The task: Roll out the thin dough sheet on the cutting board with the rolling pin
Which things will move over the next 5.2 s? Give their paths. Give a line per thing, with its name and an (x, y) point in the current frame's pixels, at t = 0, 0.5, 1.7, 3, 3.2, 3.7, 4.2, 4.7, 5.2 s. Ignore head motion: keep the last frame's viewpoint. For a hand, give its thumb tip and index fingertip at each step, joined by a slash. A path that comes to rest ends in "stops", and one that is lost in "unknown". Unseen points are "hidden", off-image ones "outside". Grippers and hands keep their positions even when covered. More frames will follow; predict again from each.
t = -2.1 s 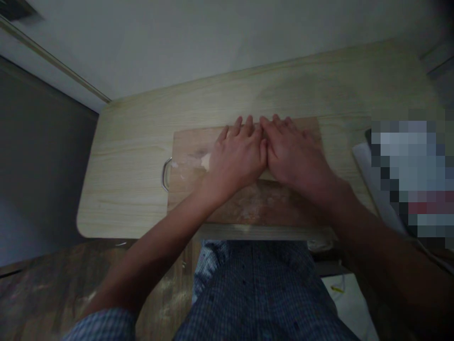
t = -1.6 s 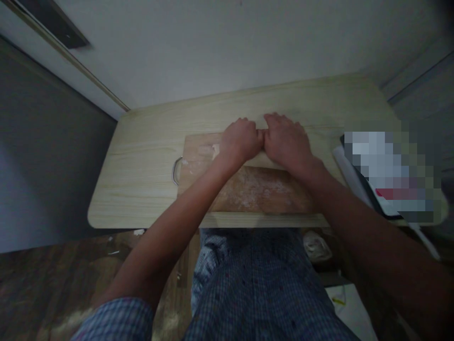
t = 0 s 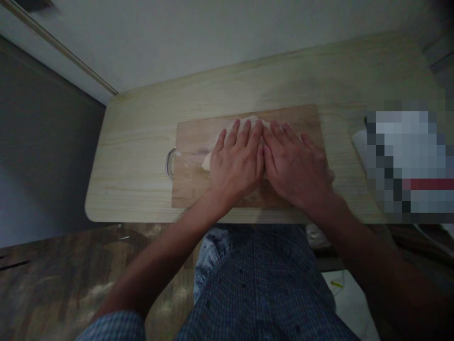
wooden rolling pin: (261, 166) (262, 149) (249, 166) (266, 139) (268, 129) (269, 120) (270, 122) (265, 147) (267, 138)
thin dough sheet: (255, 150) (260, 152) (259, 152) (264, 136) (266, 130) (267, 122) (269, 125) (265, 143) (265, 137)
left hand: (261, 149)/(262, 125) (264, 110)/(262, 113) (235, 174)/(249, 154) (265, 118)/(264, 104) (265, 104)/(263, 105) (266, 84)/(262, 93) (267, 89)/(258, 107) (265, 134)/(262, 125) (267, 114)/(266, 101)
right hand: (265, 151)/(259, 129) (269, 118)/(268, 111) (270, 129)/(270, 130) (271, 118)/(268, 102) (271, 103)/(269, 86) (272, 86)/(270, 90) (271, 93)/(271, 88) (269, 137)/(266, 121) (270, 116)/(266, 108)

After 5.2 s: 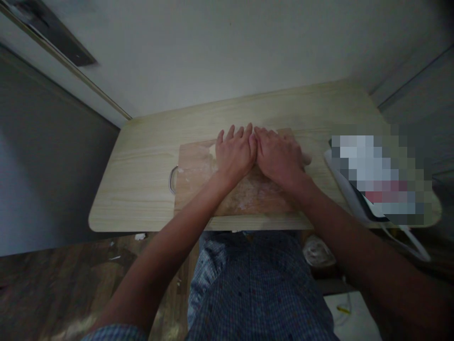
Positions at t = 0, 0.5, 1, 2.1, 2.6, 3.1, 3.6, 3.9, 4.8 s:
wooden rolling pin: (255, 155) (258, 143) (262, 137) (247, 183) (244, 197) (243, 188) (243, 208) (245, 198) (250, 169)
thin dough sheet: (254, 154) (257, 144) (260, 140) (253, 166) (250, 175) (249, 171) stops
left hand: (254, 137)/(253, 127) (253, 116)/(250, 121) (253, 107)/(252, 113) (241, 188)/(239, 167) (231, 224)/(231, 198) (231, 167)/(228, 152) (222, 201)/(222, 179) (227, 180)/(226, 159) (236, 124)/(232, 134)
right hand: (256, 139)/(254, 132) (258, 120)/(256, 125) (264, 103)/(262, 107) (247, 188)/(247, 169) (248, 226)/(239, 200) (260, 184)/(261, 166) (257, 218)/(253, 194) (254, 197)/(253, 172) (263, 137)/(269, 120)

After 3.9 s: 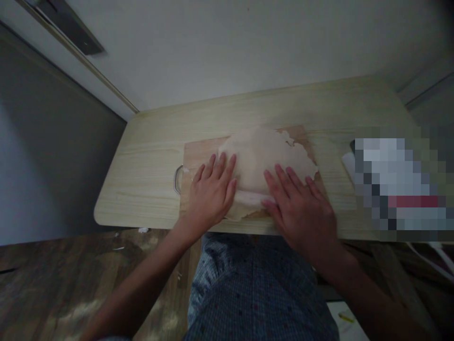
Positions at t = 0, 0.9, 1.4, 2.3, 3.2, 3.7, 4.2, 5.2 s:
wooden rolling pin: (254, 200) (260, 169) (253, 187) (316, 176) (318, 174) (316, 178) (327, 169) (283, 166)
thin dough sheet: (261, 170) (261, 170) (261, 170) (258, 168) (230, 167) (253, 180) (259, 168) (264, 160)
wooden cutting board with metal handle: (250, 172) (250, 172) (250, 172) (250, 172) (250, 172) (250, 172) (254, 164) (257, 166)
left hand: (235, 180)/(236, 157) (248, 120)/(242, 131) (233, 160)/(227, 143) (226, 136)/(222, 140) (207, 147)/(201, 150) (226, 189)/(225, 186) (230, 175)/(231, 173) (200, 167)/(201, 164)
right hand: (265, 200)/(264, 173) (277, 136)/(284, 117) (262, 183)/(264, 162) (322, 188)/(312, 190) (322, 195)/(315, 191) (320, 202)/(313, 200) (324, 190)/(319, 190) (308, 196)/(305, 187)

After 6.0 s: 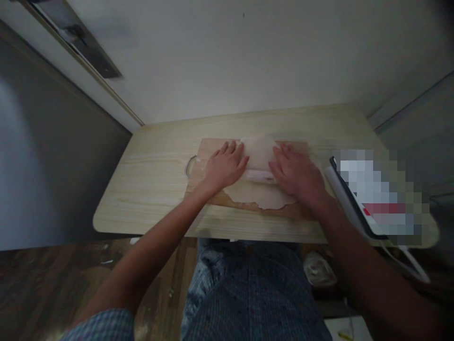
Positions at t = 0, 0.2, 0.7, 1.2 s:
wooden rolling pin: (264, 177) (262, 181) (260, 195) (260, 197)
left hand: (247, 158)/(242, 145) (247, 166)/(244, 153) (244, 194)/(243, 174) (243, 202)/(243, 180)
right hand: (271, 164)/(273, 150) (273, 170)/(271, 157) (272, 197)/(267, 179) (269, 211)/(266, 188)

